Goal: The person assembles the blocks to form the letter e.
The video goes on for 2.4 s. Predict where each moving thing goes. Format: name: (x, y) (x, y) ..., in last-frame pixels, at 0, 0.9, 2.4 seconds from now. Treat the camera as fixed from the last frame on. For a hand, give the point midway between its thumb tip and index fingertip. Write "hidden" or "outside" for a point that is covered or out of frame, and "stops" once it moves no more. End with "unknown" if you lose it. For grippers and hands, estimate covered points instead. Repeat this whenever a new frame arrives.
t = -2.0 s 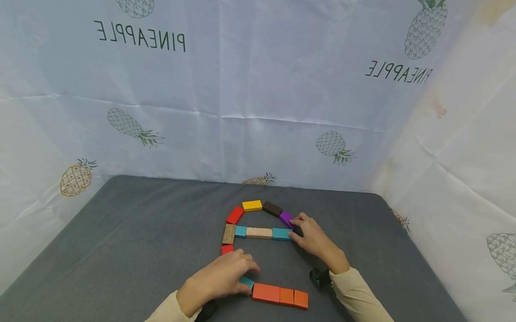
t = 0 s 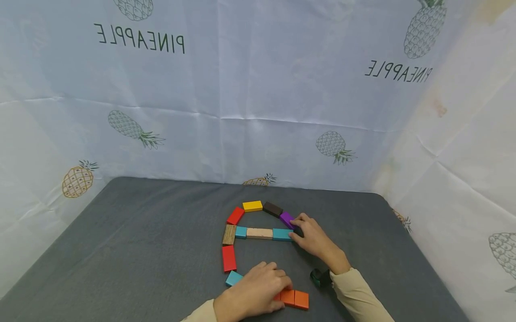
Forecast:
left hand: (289, 306) (300, 306) unknown

